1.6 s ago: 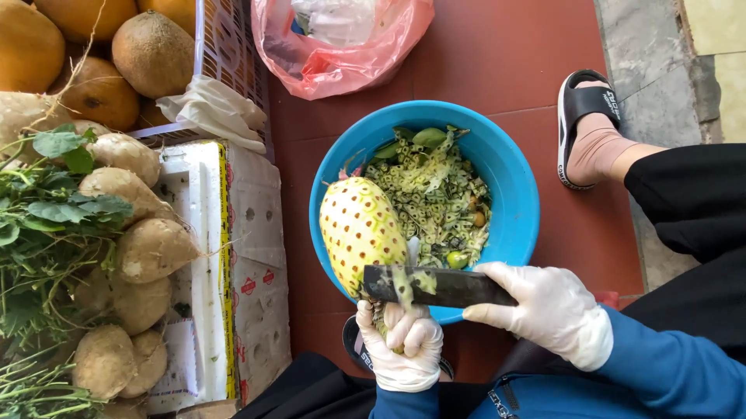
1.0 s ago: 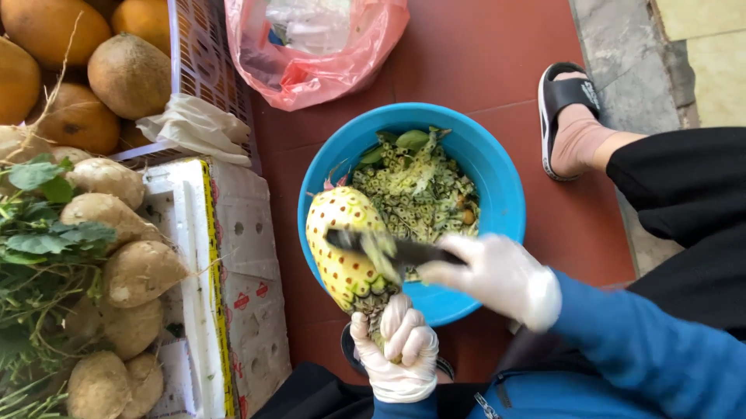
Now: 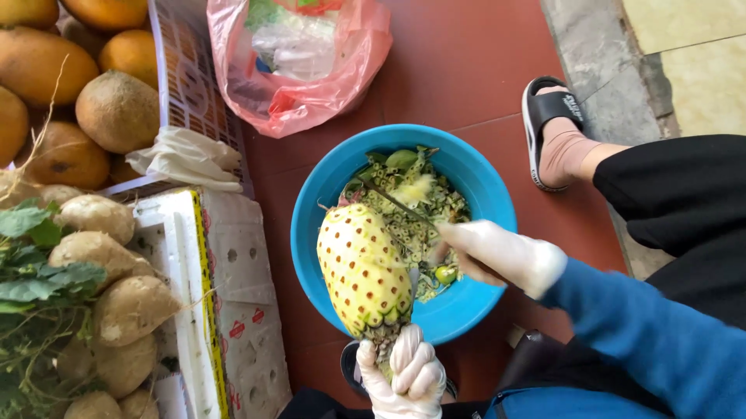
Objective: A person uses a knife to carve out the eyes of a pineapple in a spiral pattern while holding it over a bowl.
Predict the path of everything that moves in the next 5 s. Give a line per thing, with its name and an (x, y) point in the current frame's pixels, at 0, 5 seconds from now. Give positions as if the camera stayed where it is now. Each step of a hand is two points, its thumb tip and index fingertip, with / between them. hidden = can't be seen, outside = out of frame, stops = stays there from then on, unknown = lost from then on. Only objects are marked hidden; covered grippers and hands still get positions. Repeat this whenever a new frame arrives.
peeled pineapple: (365, 275) (410, 288)
dark-bladed knife: (429, 223) (479, 164)
left hand: (365, 343)/(387, 359) (438, 361)/(425, 319)
right hand: (443, 230)/(439, 268) (497, 204)/(469, 215)

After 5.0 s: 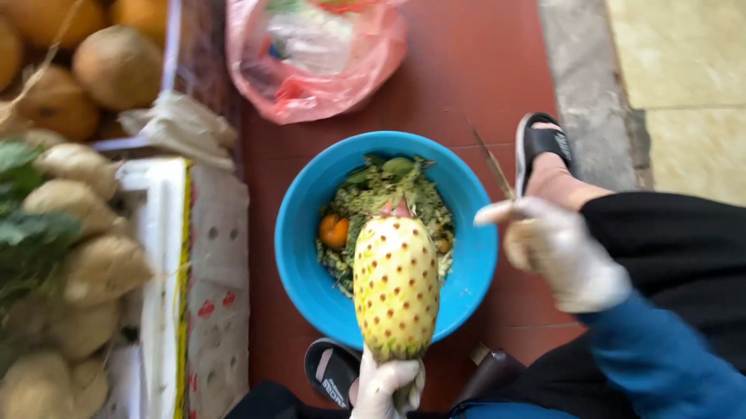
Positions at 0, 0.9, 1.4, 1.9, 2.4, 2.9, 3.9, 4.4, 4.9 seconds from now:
peeled pineapple: (396, 289) (392, 284) (372, 273) (364, 271) (361, 271) (366, 272) (363, 277) (368, 279) (373, 279)
dark-bladed knife: (504, 186) (441, 233) (458, 313) (455, 324) (419, 296) (444, 303) (442, 305) (435, 278) (416, 264)
left hand: (411, 365)/(402, 321) (410, 357)/(370, 302) (394, 340)/(332, 303) (398, 326)/(323, 305) (392, 328)/(325, 305) (387, 328)/(334, 301) (392, 331)/(325, 308) (392, 336)/(328, 305) (395, 336)/(334, 301)
right hand: (511, 228)/(479, 232) (462, 260)/(457, 241) (473, 337)/(476, 298) (468, 349)/(474, 309) (423, 316)/(442, 292) (449, 326)/(460, 294) (447, 325)/(459, 297) (453, 302)/(450, 287) (423, 284)/(436, 278)

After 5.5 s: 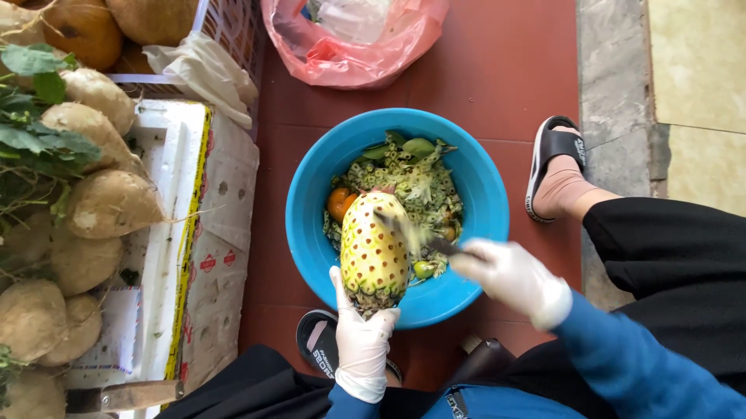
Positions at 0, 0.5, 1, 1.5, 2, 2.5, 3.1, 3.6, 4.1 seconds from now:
peeled pineapple: (374, 254) (383, 257) (388, 258) (384, 252) (390, 252) (389, 252) (392, 252) (378, 247) (380, 249)
dark-bladed knife: (441, 246) (427, 238) (432, 215) (442, 247) (446, 237) (454, 225) (457, 234) (455, 289) (437, 265)
left hand: (390, 315)/(333, 272) (393, 320)/(338, 270) (400, 324)/(339, 269) (399, 318)/(334, 266) (400, 320)/(337, 263) (402, 324)/(343, 265) (402, 325)/(346, 264) (387, 315)/(342, 265) (388, 316)/(340, 265)
right hand: (461, 266)/(459, 269) (433, 261)/(446, 247) (447, 240)/(443, 237) (445, 269)/(464, 252) (451, 253)/(463, 250) (473, 246)/(467, 252) (471, 204)/(440, 243) (465, 318)/(473, 280) (442, 292)/(459, 253)

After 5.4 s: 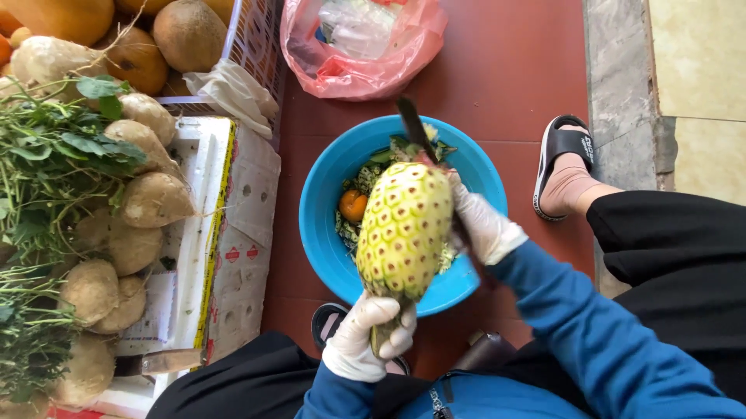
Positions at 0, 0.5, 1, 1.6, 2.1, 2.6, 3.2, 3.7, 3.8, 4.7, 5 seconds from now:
peeled pineapple: (403, 235) (369, 240) (365, 244) (394, 264) (371, 253) (374, 254) (383, 258) (390, 257) (387, 266) (381, 255) (382, 257)
dark-bladed knife: (443, 186) (447, 283) (419, 254) (414, 213) (444, 283) (429, 264) (410, 225) (449, 226) (449, 231) (452, 292) (434, 255)
left hand: (390, 305)/(408, 279) (372, 286)/(383, 277) (373, 289)/(381, 291) (397, 309)/(402, 306) (382, 290)/(387, 289) (385, 294)/(388, 293) (393, 302)/(391, 295) (392, 308)/(390, 297) (391, 304)/(394, 309) (392, 295)/(377, 284) (398, 298)/(380, 283)
right hand: (461, 173)/(440, 211) (457, 306)/(468, 271) (425, 275)/(443, 265) (417, 221)/(436, 240) (460, 301)/(460, 285) (434, 283)/(450, 274) (412, 234)/(429, 252) (455, 217)/(449, 260) (462, 228)/(455, 269) (460, 312)/(469, 290) (448, 279)/(445, 266)

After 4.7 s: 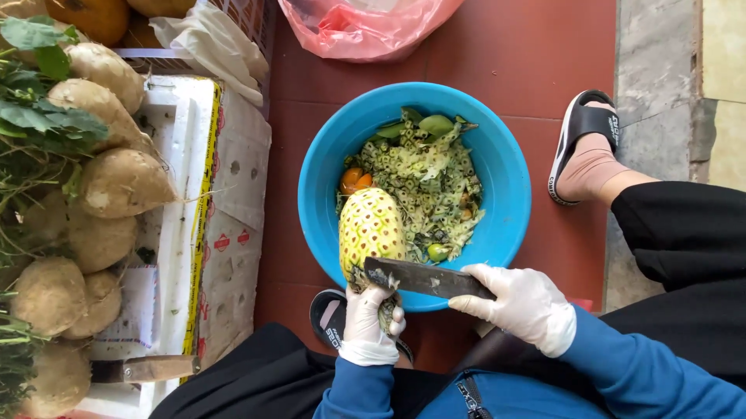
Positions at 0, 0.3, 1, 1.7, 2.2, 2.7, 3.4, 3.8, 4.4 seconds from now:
peeled pineapple: (372, 241) (373, 244) (380, 244) (382, 242) (377, 236) (378, 236) (386, 238) (387, 237) (395, 242)
dark-bladed knife: (449, 283) (429, 243) (432, 218) (432, 192) (448, 271) (451, 262) (442, 243) (454, 246) (431, 189)
left hand: (384, 284)/(368, 272) (390, 288)/(371, 271) (393, 287)/(373, 274) (394, 289)/(373, 266) (395, 286)/(361, 257) (395, 284)/(367, 258) (401, 289)/(371, 256) (402, 291)/(369, 256) (406, 303)/(364, 257)
right hand: (457, 305)/(466, 280) (445, 269)/(441, 254) (441, 237)/(454, 248) (443, 205)/(453, 232) (452, 292)/(467, 266) (456, 282)/(468, 264) (445, 263)/(464, 250) (466, 263)/(474, 251) (437, 196)/(451, 225)

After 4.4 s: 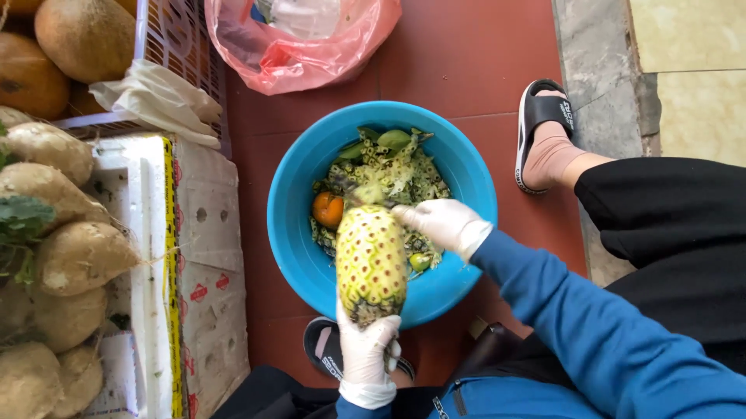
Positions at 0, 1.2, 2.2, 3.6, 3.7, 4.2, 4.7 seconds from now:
peeled pineapple: (371, 264) (369, 259) (372, 254) (375, 249) (375, 249) (385, 258) (372, 249)
dark-bladed knife: (394, 207) (411, 237) (441, 240) (452, 213) (457, 232) (447, 182) (464, 279)
left hand: (389, 324)/(344, 284) (384, 314)/(361, 286) (378, 318)/(375, 294) (380, 322)/(382, 288) (378, 322)/(384, 291) (380, 328)/(391, 295) (376, 317)/(384, 291)
right hand: (399, 214)/(421, 239) (417, 258)/(439, 256) (458, 256)/(459, 261) (470, 227)/(461, 251) (473, 251)/(472, 257) (463, 182)/(444, 222) (477, 304)/(480, 259)

